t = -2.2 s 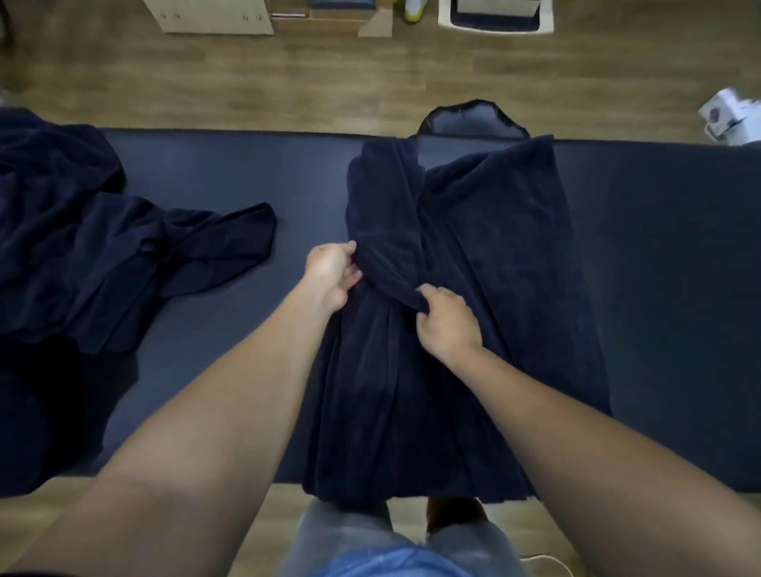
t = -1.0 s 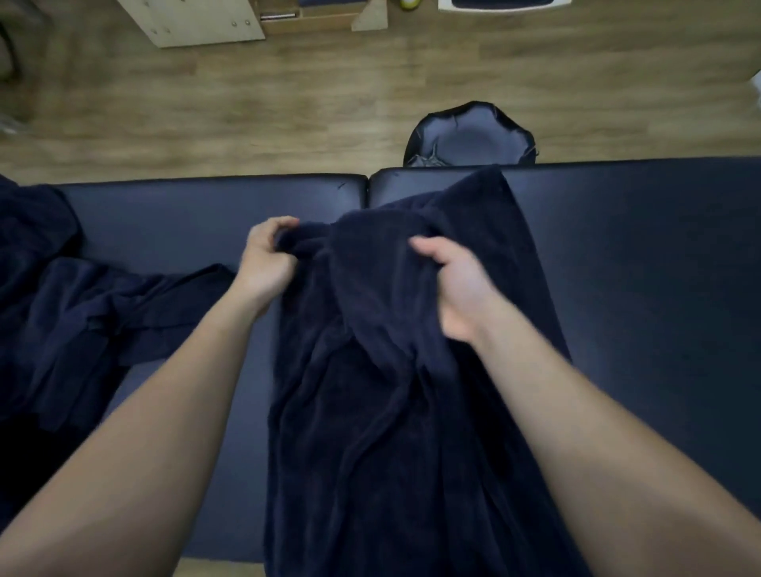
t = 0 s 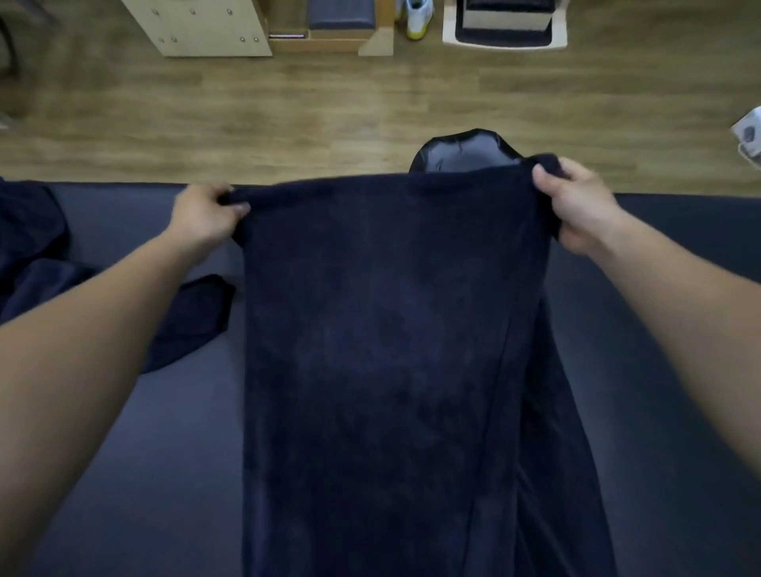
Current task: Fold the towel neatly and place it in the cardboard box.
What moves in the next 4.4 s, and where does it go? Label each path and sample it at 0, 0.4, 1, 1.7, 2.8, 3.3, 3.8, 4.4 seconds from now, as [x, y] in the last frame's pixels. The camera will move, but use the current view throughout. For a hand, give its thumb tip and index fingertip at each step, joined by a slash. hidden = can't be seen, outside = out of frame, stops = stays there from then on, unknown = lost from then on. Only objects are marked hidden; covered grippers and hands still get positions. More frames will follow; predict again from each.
dark navy towel: [404, 375] [401, 394] [419, 400] [420, 421] [414, 406] [419, 422] [414, 412] [424, 439]
left hand: [242, 206]/[241, 206] [270, 225]/[260, 233] [331, 326]/[306, 284] [329, 414]/[311, 369] [342, 434]/[332, 386] [333, 394]/[324, 349] outside/[365, 530] outside/[470, 576]
right hand: [530, 171]/[521, 165] [485, 267]/[526, 257] [496, 365]/[511, 352] [566, 491]/[549, 469] [521, 453]/[508, 442] [500, 427]/[522, 393] [601, 483]/[608, 499] outside

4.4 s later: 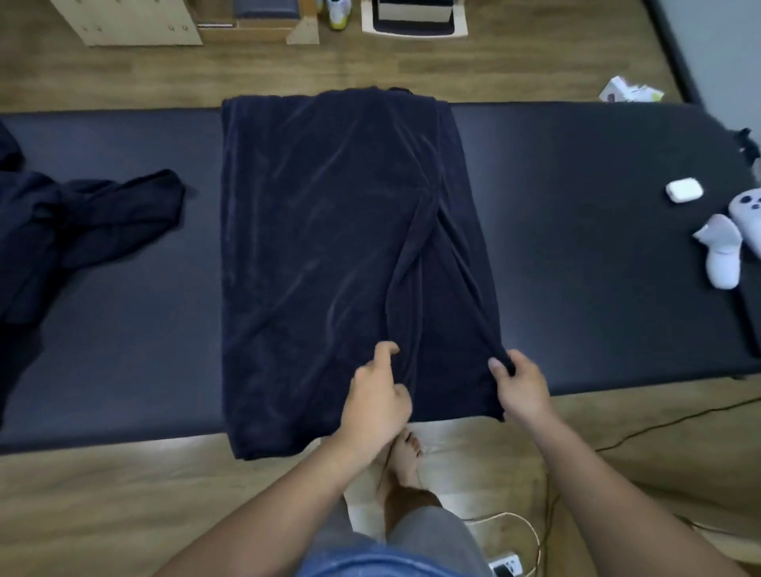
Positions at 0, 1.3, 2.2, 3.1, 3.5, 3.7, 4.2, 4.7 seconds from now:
dark navy towel: [354, 268] [371, 279] [380, 292] [370, 308] [369, 308] [365, 300] [368, 281] [337, 283]
left hand: [390, 383]/[394, 344] [470, 428]/[471, 373] [374, 367]/[383, 375] [455, 423]/[450, 408] [480, 443]/[483, 374] [479, 466]/[504, 406] [308, 381]/[271, 360] [211, 456]/[206, 443]
right hand: [493, 362]/[493, 368] [472, 406]/[476, 399] [495, 399]/[495, 392] [457, 396]/[449, 421] [457, 340]/[447, 353] [448, 330]/[458, 316] [481, 309]/[491, 320] [429, 338]/[438, 331]

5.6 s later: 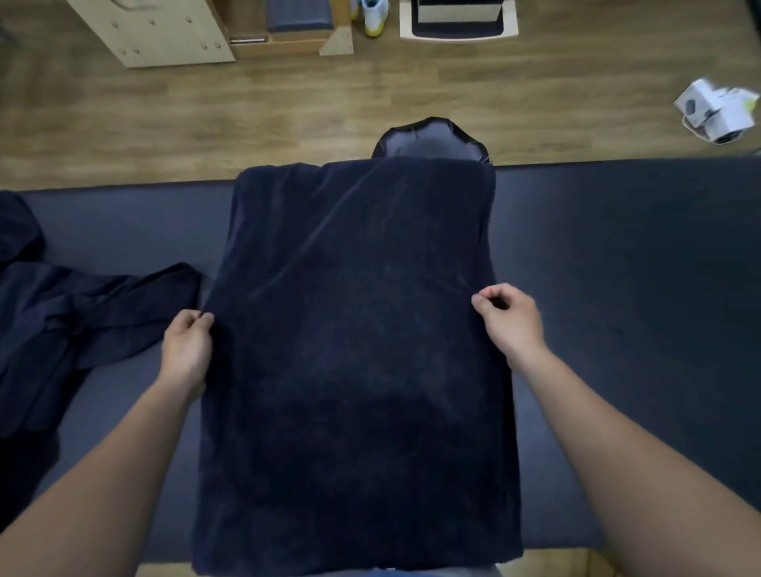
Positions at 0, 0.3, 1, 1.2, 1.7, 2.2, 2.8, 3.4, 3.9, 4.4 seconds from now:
dark navy towel: [360, 363] [363, 356] [364, 357] [365, 358] [365, 354] [366, 343] [361, 374] [353, 344] [360, 333] [357, 322]
left hand: [208, 315]/[213, 325] [231, 309]/[241, 318] [236, 291]/[241, 297] [221, 292]/[226, 291] [246, 273]/[259, 267] [253, 380]/[254, 365] [239, 360]/[245, 344] [254, 239]/[206, 202] [298, 183]/[294, 188] [233, 209]/[200, 207]
right hand: [476, 294]/[478, 299] [467, 286]/[489, 282] [483, 236]/[445, 266] [493, 240]/[481, 246] [454, 231]/[446, 254] [470, 331]/[470, 325] [465, 349]/[468, 354] [441, 269]/[446, 261] [450, 228]/[464, 188] [461, 176]/[454, 187]

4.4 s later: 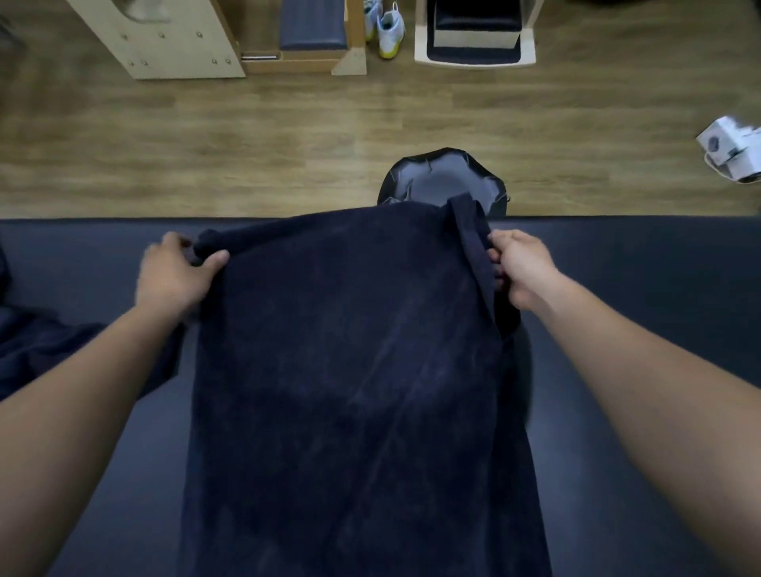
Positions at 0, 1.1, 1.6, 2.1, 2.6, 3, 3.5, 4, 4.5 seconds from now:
dark navy towel: [359, 393] [359, 401] [377, 396] [388, 389] [388, 389] [413, 401] [383, 428] [364, 454] [374, 502]
left hand: [225, 254]/[188, 250] [337, 183]/[341, 185] [455, 185]/[439, 182] [457, 217]/[480, 217] [465, 182]/[467, 174] [487, 186]/[496, 181] [380, 475]/[380, 431] [310, 520]/[288, 452] outside/[296, 522]
right hand: [486, 230]/[477, 241] [408, 330]/[412, 334] [482, 434]/[491, 430] [530, 455]/[529, 451] [521, 500]/[523, 517] [554, 521]/[556, 511] [549, 532]/[549, 537] outside outside

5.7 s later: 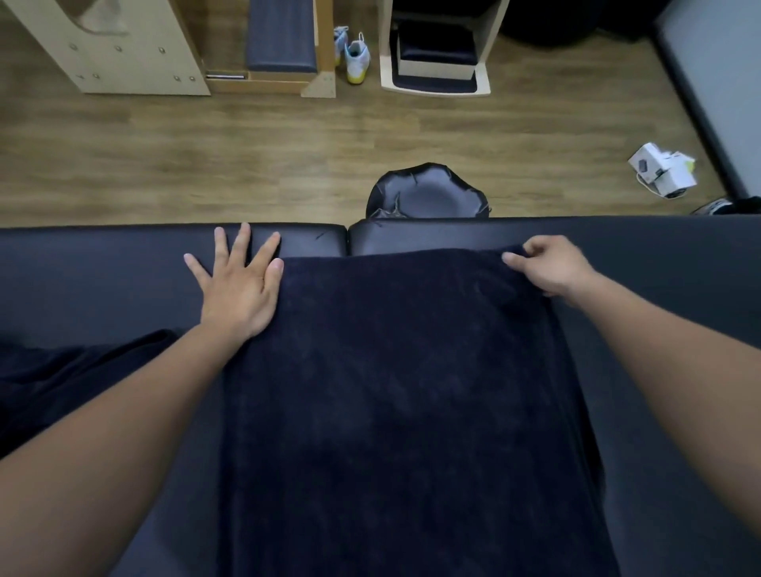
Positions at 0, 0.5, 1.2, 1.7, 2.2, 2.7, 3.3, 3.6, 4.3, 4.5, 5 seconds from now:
dark navy towel: [410, 416] [415, 424] [414, 385] [423, 457] [441, 511] [443, 541] outside outside outside [449, 519] [447, 492]
left hand: [275, 260]/[273, 234] [274, 259]/[260, 233] [252, 212]/[247, 221] [345, 469]/[332, 411] outside outside outside outside outside outside outside
right hand: [509, 246]/[525, 262] [526, 265]/[533, 277] [540, 243]/[544, 249] [524, 463]/[531, 410] outside outside outside outside outside [625, 556]/[617, 556] [625, 551]/[609, 546]

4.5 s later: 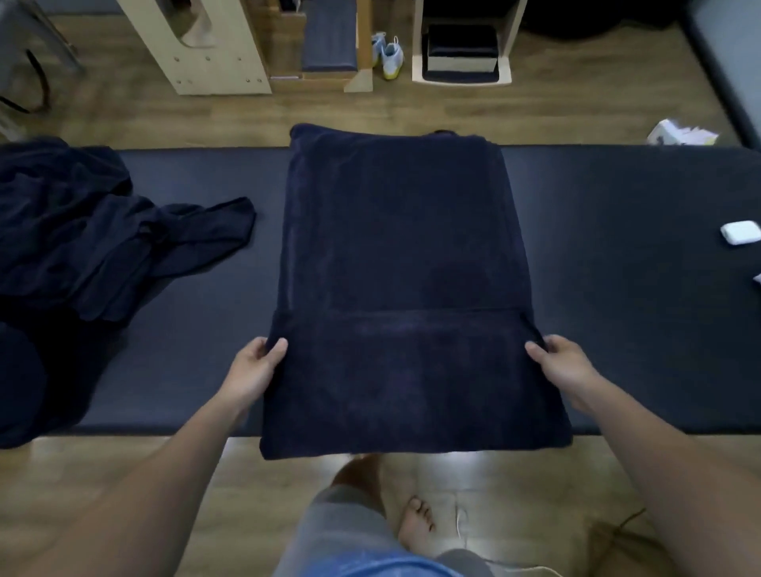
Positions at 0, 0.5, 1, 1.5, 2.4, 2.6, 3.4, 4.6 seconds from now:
dark navy towel: [407, 297] [410, 292] [410, 303] [407, 315] [417, 362] [407, 326] [405, 314] [414, 346]
left hand: [286, 339]/[289, 350] [283, 341]/[288, 356] [277, 409]/[288, 398] [305, 485]/[288, 419] [259, 435]/[268, 423] [260, 352]/[278, 352] [281, 368]/[282, 356] [264, 433]/[286, 392]
right hand: [527, 339]/[526, 347] [532, 342]/[525, 345] [545, 394]/[542, 397] [540, 441]/[549, 406] [610, 466]/[589, 419] [561, 336]/[551, 333] [540, 356]/[534, 356] [569, 442]/[562, 423]

